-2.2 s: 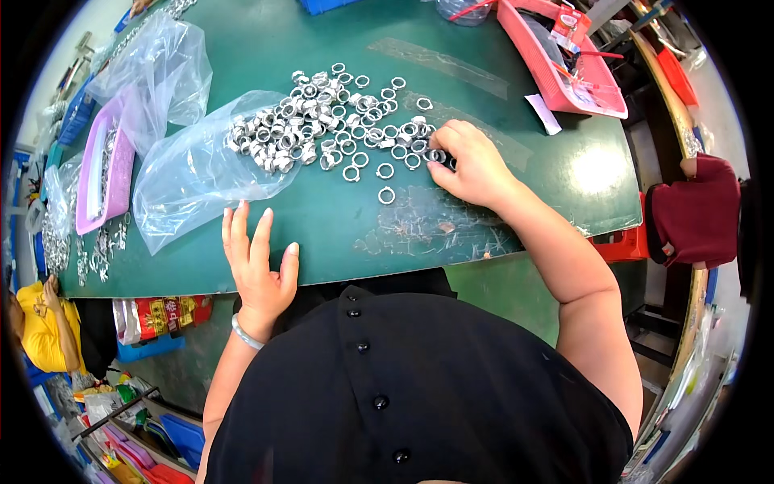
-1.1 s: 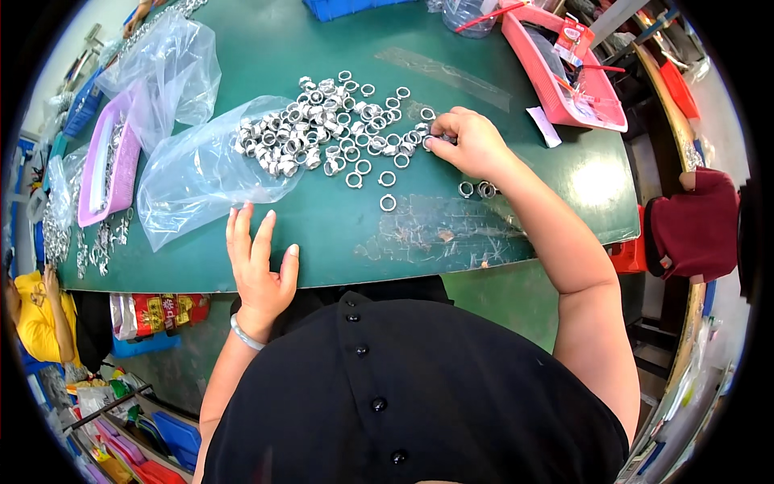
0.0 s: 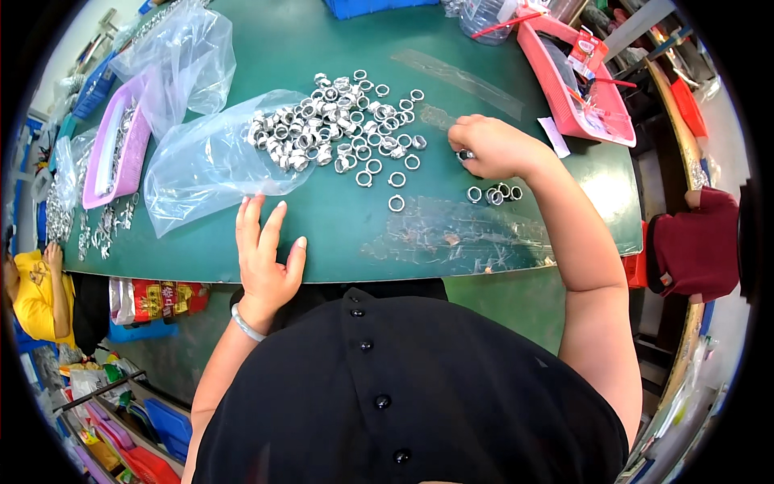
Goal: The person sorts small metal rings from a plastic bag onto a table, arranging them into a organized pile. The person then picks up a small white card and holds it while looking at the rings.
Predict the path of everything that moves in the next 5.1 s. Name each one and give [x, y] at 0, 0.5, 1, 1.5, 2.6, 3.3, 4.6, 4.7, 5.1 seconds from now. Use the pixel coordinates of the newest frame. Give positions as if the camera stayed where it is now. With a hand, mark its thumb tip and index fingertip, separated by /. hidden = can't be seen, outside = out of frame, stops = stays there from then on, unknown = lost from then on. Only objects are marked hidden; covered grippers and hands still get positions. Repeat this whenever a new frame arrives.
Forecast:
right hand: [464, 165]/[457, 148] [450, 171]/[448, 151] [417, 159]/[424, 142] [402, 163]/[400, 150] [424, 114]/[408, 98] [431, 140]/[421, 121] [429, 118]/[421, 110] [422, 121]/[404, 105] [443, 129]/[435, 120]

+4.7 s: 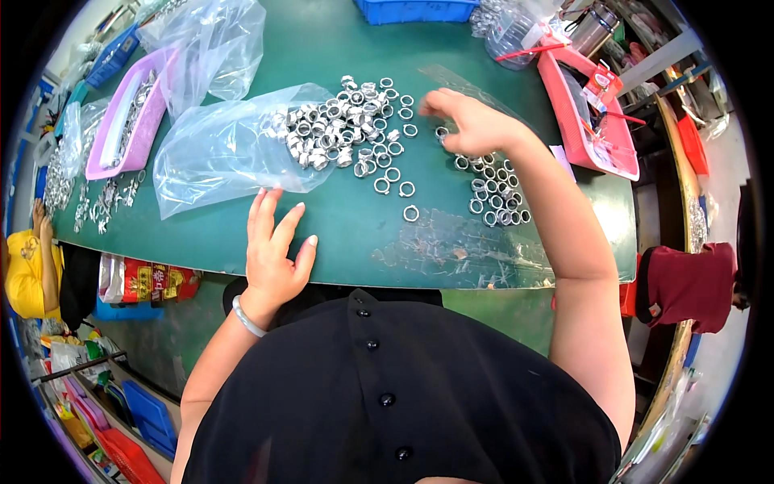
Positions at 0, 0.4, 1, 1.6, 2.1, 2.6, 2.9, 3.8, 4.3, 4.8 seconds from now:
right hand: [441, 136]/[425, 118] [460, 146]/[453, 136] [405, 98]/[403, 87] [382, 107]/[382, 96] [417, 108]/[409, 96] [406, 88]/[391, 82] [415, 100]/[396, 86] [405, 131]/[391, 126] [423, 152]/[427, 131] [410, 160]/[404, 144]

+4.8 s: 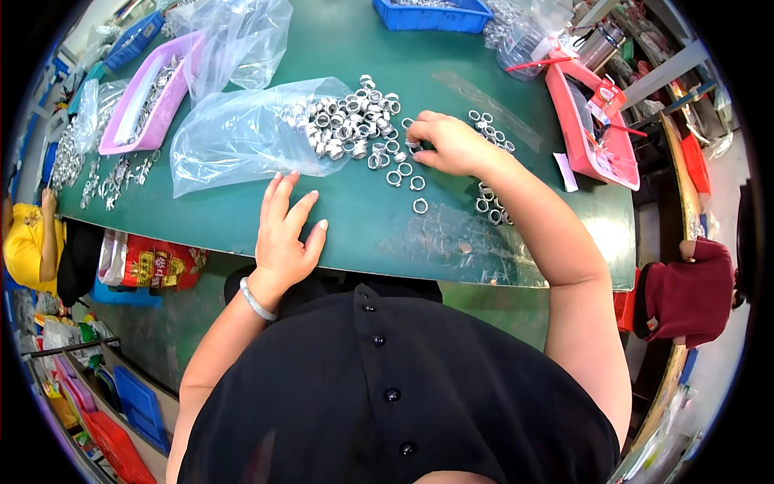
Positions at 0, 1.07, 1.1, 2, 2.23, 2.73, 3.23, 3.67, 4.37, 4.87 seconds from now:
small metal ring: hidden hidden hidden hidden hidden hidden hidden [385, 163] [384, 162] [401, 165]
right hand: [420, 159]/[415, 143] [425, 195]/[417, 186] [432, 195]/[423, 185] [414, 149]/[402, 134] [424, 155]/[418, 145] [389, 137]/[391, 123] [398, 165]/[385, 136] [439, 178]/[429, 156] [384, 171]/[378, 157] [405, 168]/[403, 158]

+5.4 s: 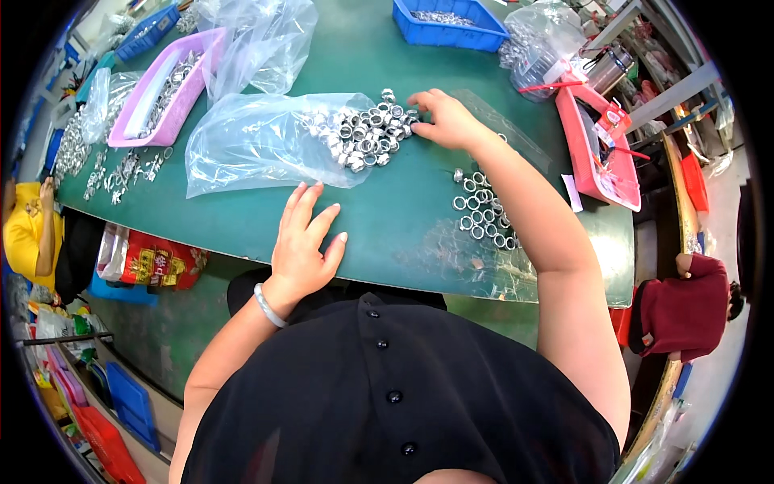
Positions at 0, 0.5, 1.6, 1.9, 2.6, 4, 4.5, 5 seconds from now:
right hand: [415, 125]/[416, 110] [430, 147]/[420, 120] [397, 118]/[397, 107] [404, 118]/[405, 114] [391, 104]/[377, 94] [400, 133]/[386, 117] [434, 138]/[430, 126] [393, 142]/[394, 131]

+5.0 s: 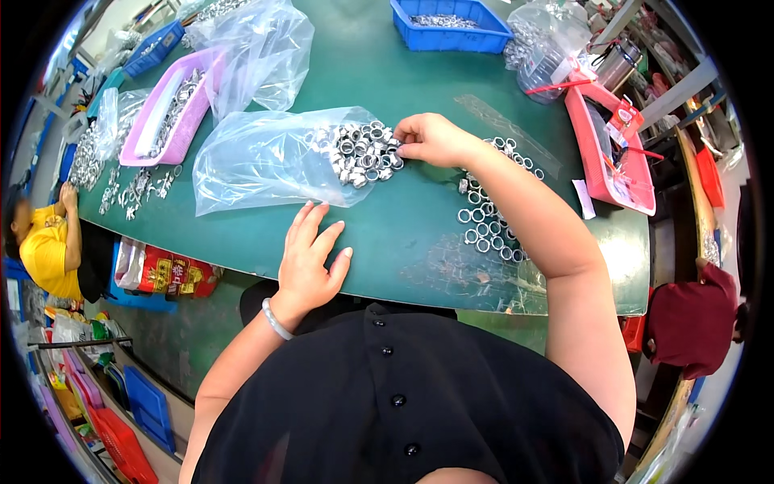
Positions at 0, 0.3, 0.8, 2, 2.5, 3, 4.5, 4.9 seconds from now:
right hand: [398, 153]/[399, 142] [414, 151]/[412, 142] [424, 141]/[410, 122] [395, 148]/[388, 136] [443, 158]/[436, 155] [442, 183]/[439, 166] [429, 185]/[423, 173] [430, 194]/[420, 183]

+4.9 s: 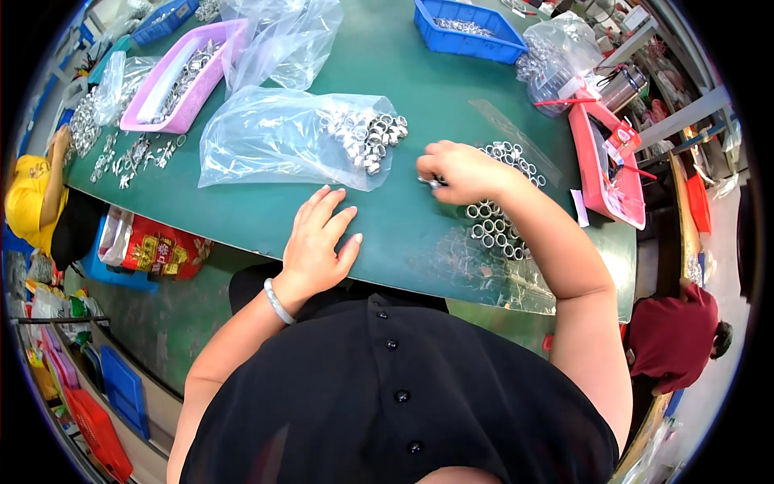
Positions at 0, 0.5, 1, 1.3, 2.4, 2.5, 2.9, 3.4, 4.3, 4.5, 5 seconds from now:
right hand: [440, 189]/[431, 178] [408, 145]/[399, 128] [415, 138]/[406, 122] [407, 137]/[400, 122] [424, 154]/[415, 144] [411, 138]/[399, 131] [400, 137]/[389, 124] [408, 141]/[402, 130] [428, 161]/[430, 155] [378, 142]/[380, 134] [431, 152]/[413, 153]

